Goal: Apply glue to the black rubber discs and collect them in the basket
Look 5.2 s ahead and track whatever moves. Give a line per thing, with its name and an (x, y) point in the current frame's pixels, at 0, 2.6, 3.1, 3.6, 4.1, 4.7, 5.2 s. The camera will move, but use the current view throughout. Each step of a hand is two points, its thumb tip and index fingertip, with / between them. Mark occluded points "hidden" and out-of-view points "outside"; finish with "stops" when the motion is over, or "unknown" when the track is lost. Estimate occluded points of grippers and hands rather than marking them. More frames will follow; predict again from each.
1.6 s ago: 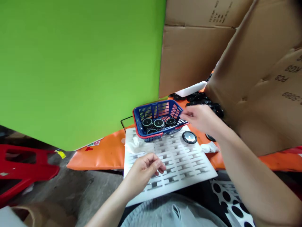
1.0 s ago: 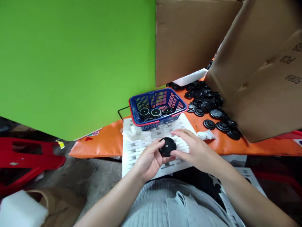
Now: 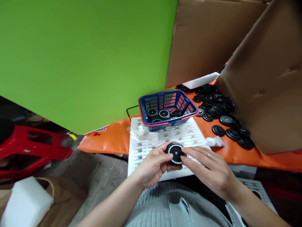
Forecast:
black rubber disc: (176, 153) (176, 112) stops
black rubber disc: hidden (214, 113) (187, 154) (180, 160) (180, 161) (180, 162) (180, 165)
glue tube: (215, 142) (215, 142) (215, 142) (218, 151) (224, 165) (223, 181) (229, 179)
left hand: (176, 155)/(179, 145) (173, 145)/(172, 156) (192, 153)/(188, 141) (184, 162)/(184, 152) (186, 166)/(188, 156) (187, 167)/(191, 158) (188, 169)/(191, 160)
right hand: (193, 165)/(180, 161) (210, 116)/(212, 114) (209, 151)/(208, 147) unknown

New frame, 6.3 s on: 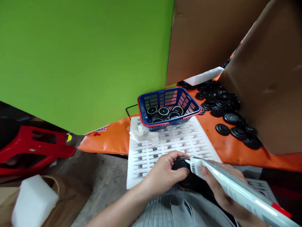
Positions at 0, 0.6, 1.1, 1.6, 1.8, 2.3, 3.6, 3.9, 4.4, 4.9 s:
black rubber disc: (183, 171) (183, 170) (183, 170) (183, 171) (183, 171) (182, 170) (180, 165) (179, 161) (172, 151) (172, 150)
glue tube: (240, 191) (240, 192) (239, 192) (238, 194) (238, 194) (237, 194) (226, 193) (222, 193) (227, 130) (215, 133)
left hand: (191, 173)/(190, 162) (188, 170)/(188, 161) (187, 170)/(185, 162) (187, 174)/(185, 164) (187, 173)/(188, 162) (187, 173)/(186, 162) (185, 166)/(184, 155) (184, 161)/(183, 154) (175, 148)/(173, 143) (170, 145)/(173, 142)
right hand: (203, 170)/(204, 179) (205, 169)/(208, 182) (206, 169)/(211, 185) (207, 170)/(208, 181) (207, 170)/(209, 182) (208, 170)/(209, 179) (205, 172)/(207, 181) (203, 172)/(203, 180) (217, 127)/(217, 131) (216, 145)/(217, 152)

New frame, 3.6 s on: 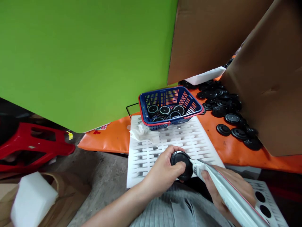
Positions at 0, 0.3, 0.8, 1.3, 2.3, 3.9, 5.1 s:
black rubber disc: (182, 165) (180, 161) (173, 151) (172, 150) (183, 161) (167, 115) (167, 115)
black rubber disc: (224, 130) (224, 130) (224, 130) (224, 130) (224, 130) (224, 130) (179, 149)
glue tube: (229, 195) (225, 194) (229, 131) (217, 133) stops
left hand: (186, 166)/(185, 155) (185, 161)/(184, 154) (176, 148)/(174, 142) (171, 144)/(174, 142) (185, 164)/(188, 152) (184, 157)/(184, 150) (182, 150)/(182, 145)
right hand: (206, 172)/(208, 181) (204, 173)/(205, 180) (218, 128)/(218, 131) (216, 145)/(218, 152) (199, 174)/(191, 168) (172, 103)/(172, 104) (209, 148)/(211, 144)

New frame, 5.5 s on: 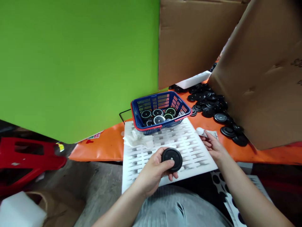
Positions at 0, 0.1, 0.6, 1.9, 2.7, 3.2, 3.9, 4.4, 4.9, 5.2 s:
black rubber disc: (172, 160) (171, 163) (177, 166) (175, 170) stops
glue tube: (207, 134) (213, 133) (222, 175) (219, 181) (223, 185) (221, 188) (220, 189) (217, 190) stops
left hand: (176, 161)/(174, 153) (176, 163)/(174, 157) (184, 168)/(182, 164) (183, 171)/(184, 170) (185, 174)/(180, 166) (185, 175)/(179, 164) (181, 173)/(177, 164) (182, 172)/(178, 164) (181, 172)/(177, 164) (181, 173)/(181, 165)
right hand: (204, 130)/(206, 134) (206, 131)/(207, 134) (192, 170)/(190, 162) (190, 168)/(195, 178) (194, 169)/(196, 178) (193, 170)/(195, 178) (195, 170)/(199, 182) (196, 170)/(199, 182) (196, 171)/(196, 176) (196, 174)/(197, 176)

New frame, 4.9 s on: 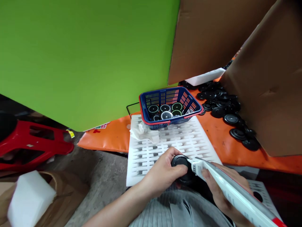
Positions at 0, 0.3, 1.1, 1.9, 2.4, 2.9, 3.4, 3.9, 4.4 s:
black rubber disc: (182, 168) (182, 168) (181, 167) (180, 165) (171, 153) (173, 151) (176, 151) (183, 157) (186, 158)
glue tube: (235, 193) (234, 193) (228, 193) (222, 193) (231, 150) (220, 138) (213, 130) stops
left hand: (189, 170)/(184, 161) (189, 170)/(188, 162) (186, 168)/(183, 158) (186, 164)/(184, 155) (177, 150)/(175, 145) (177, 148)/(176, 143) (177, 145)/(178, 143) (176, 145)/(187, 148) (186, 160)/(189, 147)
right hand: (206, 170)/(206, 175) (205, 173)/(207, 175) (206, 173)/(207, 183) (204, 173)/(204, 181) (211, 148)/(211, 152) unknown

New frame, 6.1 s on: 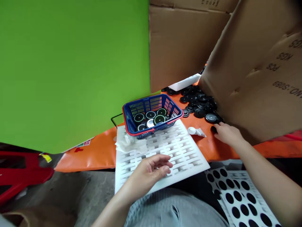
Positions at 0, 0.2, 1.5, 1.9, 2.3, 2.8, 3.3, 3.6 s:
black rubber disc: (215, 130) (214, 130) (170, 173) (169, 174) (168, 173) (170, 175) stops
glue tube: (197, 132) (197, 132) (212, 164) (209, 169) (211, 185) (216, 185) (217, 187) (216, 187)
left hand: (170, 167)/(171, 159) (176, 171)/(174, 157) (176, 173)/(178, 164) (175, 175)/(179, 166) (175, 177)/(179, 172) (176, 171)/(176, 169) (176, 171)/(172, 168) (176, 174)/(175, 164)
right hand: (212, 128)/(214, 126) (210, 129)/(208, 128) (185, 166)/(182, 160) (182, 168)/(181, 163) (180, 176)/(186, 184) (184, 171)/(183, 180) (186, 171)/(186, 181) (186, 170)/(189, 182)

